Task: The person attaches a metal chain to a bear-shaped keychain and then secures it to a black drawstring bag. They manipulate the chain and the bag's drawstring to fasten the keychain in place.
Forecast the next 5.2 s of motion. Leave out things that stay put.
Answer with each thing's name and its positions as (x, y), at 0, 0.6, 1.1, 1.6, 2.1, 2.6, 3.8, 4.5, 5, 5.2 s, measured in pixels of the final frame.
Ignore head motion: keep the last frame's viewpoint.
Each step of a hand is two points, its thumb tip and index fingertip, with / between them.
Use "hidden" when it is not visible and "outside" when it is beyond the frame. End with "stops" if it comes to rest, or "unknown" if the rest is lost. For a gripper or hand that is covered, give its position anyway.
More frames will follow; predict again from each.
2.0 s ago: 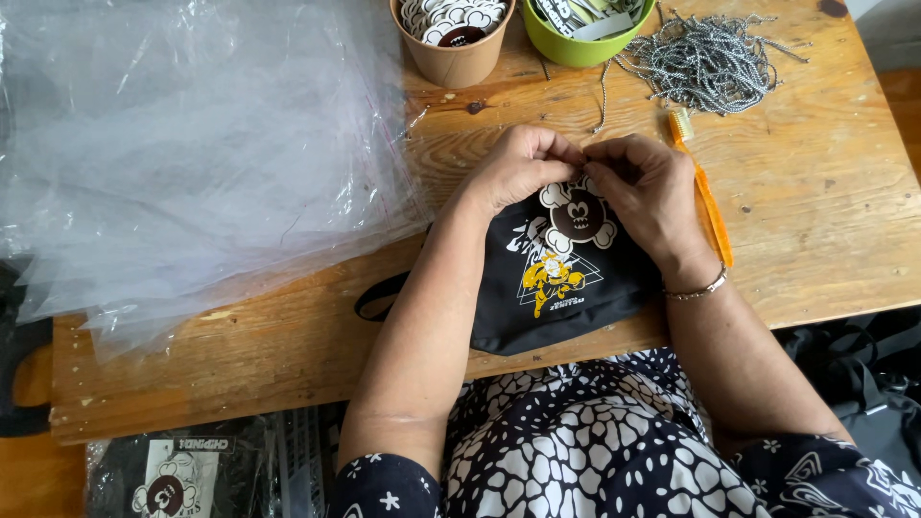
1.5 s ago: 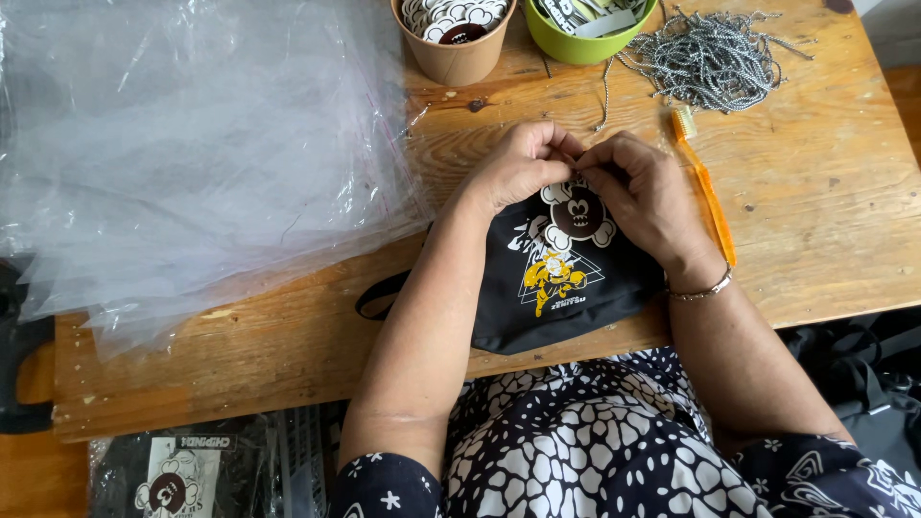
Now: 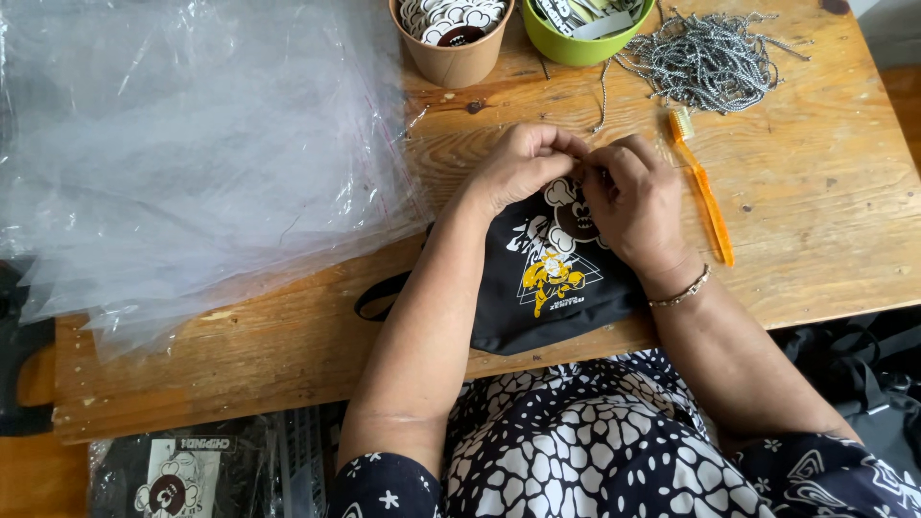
left hand: (578, 167)/(595, 151) (585, 166)/(593, 164) (588, 159)/(593, 157) (590, 165)/(597, 163) (582, 167)/(588, 169) (589, 161)/(591, 158) (584, 165)/(591, 143) (593, 165)/(600, 165) (583, 166)/(588, 168) (588, 165)/(587, 168)
right hand: (588, 168)/(591, 161) (582, 169)/(580, 163) (586, 167)/(583, 159) (583, 177)/(578, 169) (582, 173)/(576, 167) (584, 177)/(579, 169) (590, 170)/(587, 163) (582, 179)/(583, 179) stops

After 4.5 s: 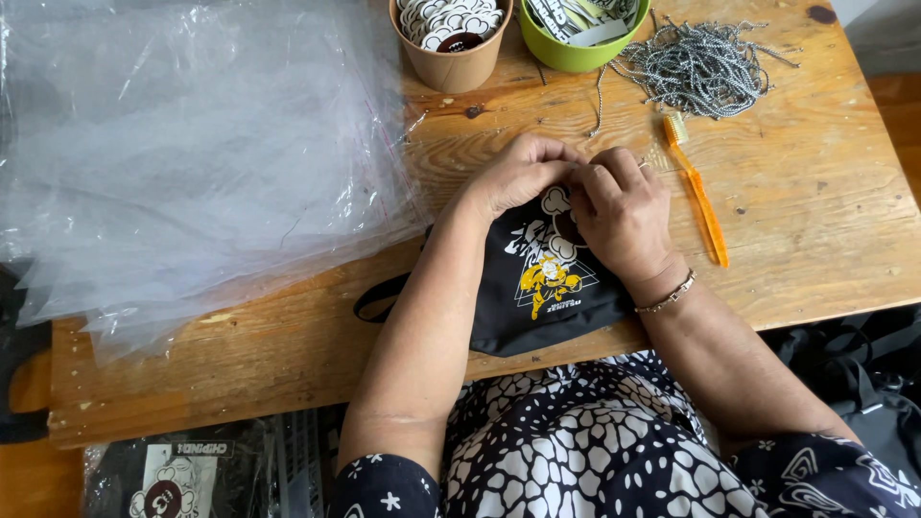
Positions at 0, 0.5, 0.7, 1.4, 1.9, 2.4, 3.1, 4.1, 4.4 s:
black printed pouch: (557, 269) (557, 269) (557, 270) (557, 270) (557, 269) (554, 268) (557, 269) (554, 260) (559, 242)
bear-shaped tag with chain: (567, 222) (566, 221) (567, 220) (565, 221) (566, 222) (573, 214) (576, 214) (582, 208) (586, 196)
left hand: (589, 169)/(597, 169) (580, 169)/(584, 171) (584, 168)/(583, 171) (574, 167)/(570, 168) (569, 165)/(563, 168) (581, 182)/(565, 163) (560, 209)/(543, 189) (600, 252)/(531, 163) (604, 243)/(545, 157)
right hand: (579, 182)/(580, 182) (579, 181)/(579, 183) (579, 180)/(579, 178) (572, 205)/(575, 198) (582, 221)/(585, 208) (604, 168)/(612, 167) (596, 181)/(602, 165) (581, 210)/(571, 185) (600, 187)/(591, 163)

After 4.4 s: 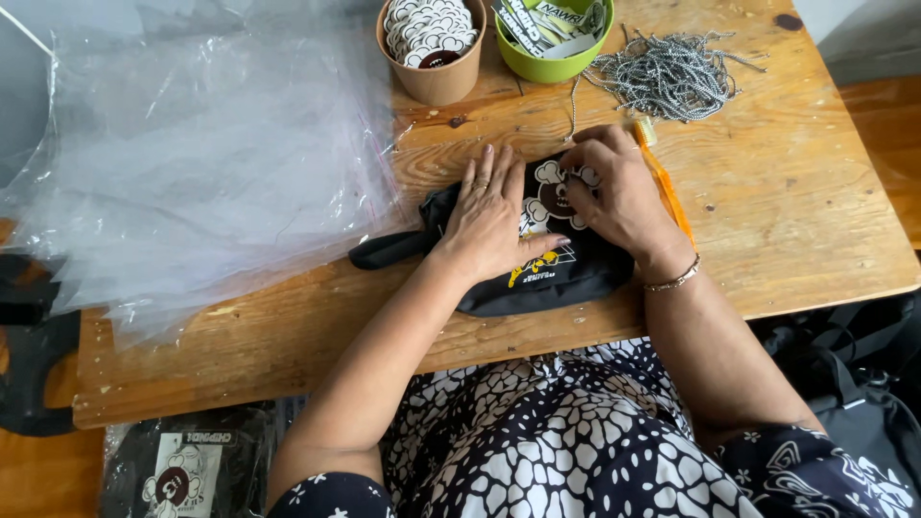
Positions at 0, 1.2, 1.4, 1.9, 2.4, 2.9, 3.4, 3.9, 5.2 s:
black printed pouch: (532, 237) (531, 219) (528, 218) (525, 210) (518, 204) (532, 209) (530, 227) (534, 211) (520, 206)
bear-shaped tag with chain: (560, 196) (539, 151) (536, 151) (531, 154) (514, 140) (521, 144) (541, 170) stops
left hand: (571, 236)/(519, 160) (574, 224)/(532, 144) (567, 229)/(524, 168) (523, 190)/(521, 158) (518, 189)/(489, 148) (477, 161)/(467, 153) (477, 152)/(479, 141) (457, 132)/(437, 150) (482, 148)/(470, 160)
right hand: (569, 185)/(560, 163) (565, 162)/(562, 150) (548, 184)/(551, 150) (552, 181)/(566, 178) (534, 196)/(533, 157) (550, 162)/(550, 150) (505, 176)/(510, 171) (536, 149)/(545, 158) (495, 160)/(505, 154)

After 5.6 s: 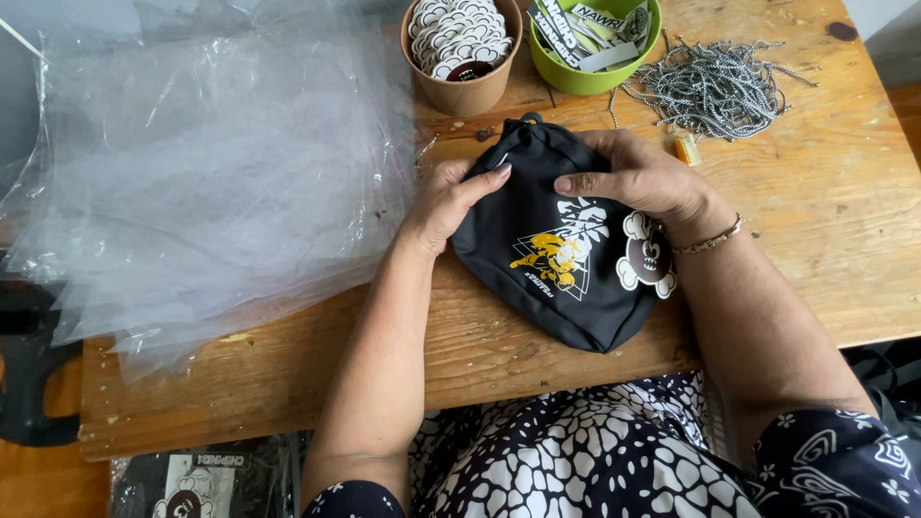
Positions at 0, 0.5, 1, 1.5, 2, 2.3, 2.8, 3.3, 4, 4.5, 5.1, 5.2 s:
black-and-white lettered sticker: (554, 32) (554, 32) (554, 32) (554, 32) (554, 32) (554, 32) (554, 32) (554, 32) (554, 32) (554, 32) (562, 14) (556, 10)
left hand: (508, 176)/(499, 186) (518, 168)/(518, 152) (507, 172)/(505, 157) (568, 212)/(531, 157) (564, 220)/(551, 157) (572, 218)/(552, 167) (563, 232)/(574, 182) (565, 229)/(568, 172) (570, 224)/(547, 173) (565, 182)/(555, 170) (548, 47)/(556, 31) (549, 56)/(557, 44)
right hand: (530, 203)/(543, 187) (526, 211)/(536, 184) (535, 204)/(554, 182) (537, 188)/(546, 154) (572, 184)/(582, 164) (576, 178)/(592, 158) (577, 157)/(583, 131) (576, 154)/(583, 136) (575, 154)/(568, 129) (592, 127)/(599, 118) (567, 32)/(592, 16) (553, 15)/(588, 18)

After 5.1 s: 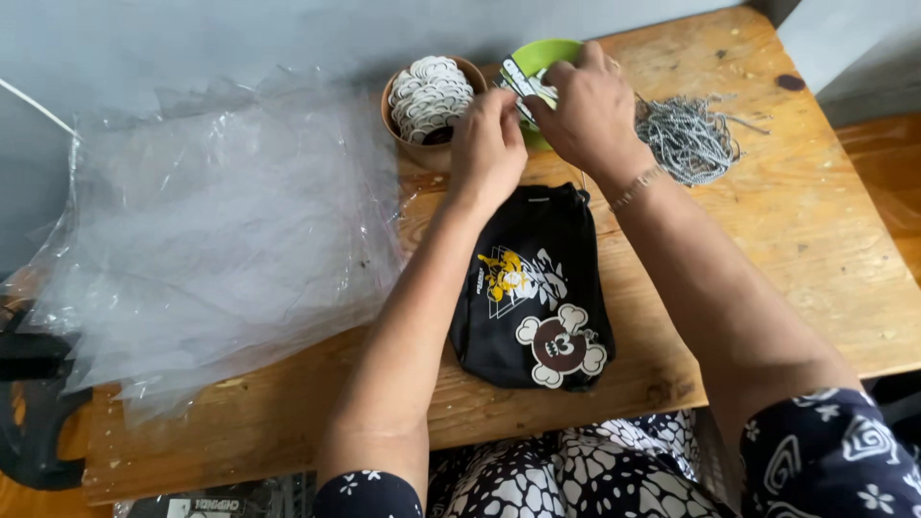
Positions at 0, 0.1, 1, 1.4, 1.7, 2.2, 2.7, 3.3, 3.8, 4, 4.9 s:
black-and-white lettered sticker: (522, 83) (518, 79) (527, 104) (506, 216) (509, 214) (516, 208) (511, 219) (505, 236) (479, 260) stops
left hand: (510, 113)/(517, 99) (511, 120)/(519, 109) (485, 137)/(494, 146) (502, 224)/(506, 215) (495, 231)/(502, 225) (508, 235)/(514, 232) (509, 234)/(512, 228) (468, 215)/(470, 210) (465, 247)/(452, 237) (472, 248)/(455, 236) (479, 260)/(457, 233)
right hand: (528, 99)/(550, 83) (515, 84)/(548, 84) (550, 130)/(557, 128) (536, 206)/(525, 202) (530, 196)/(527, 187) (532, 190)/(531, 185) (529, 195)/(530, 188) (517, 218)/(515, 208) (488, 237)/(485, 227) (487, 243)/(483, 234) (509, 209)/(507, 199)

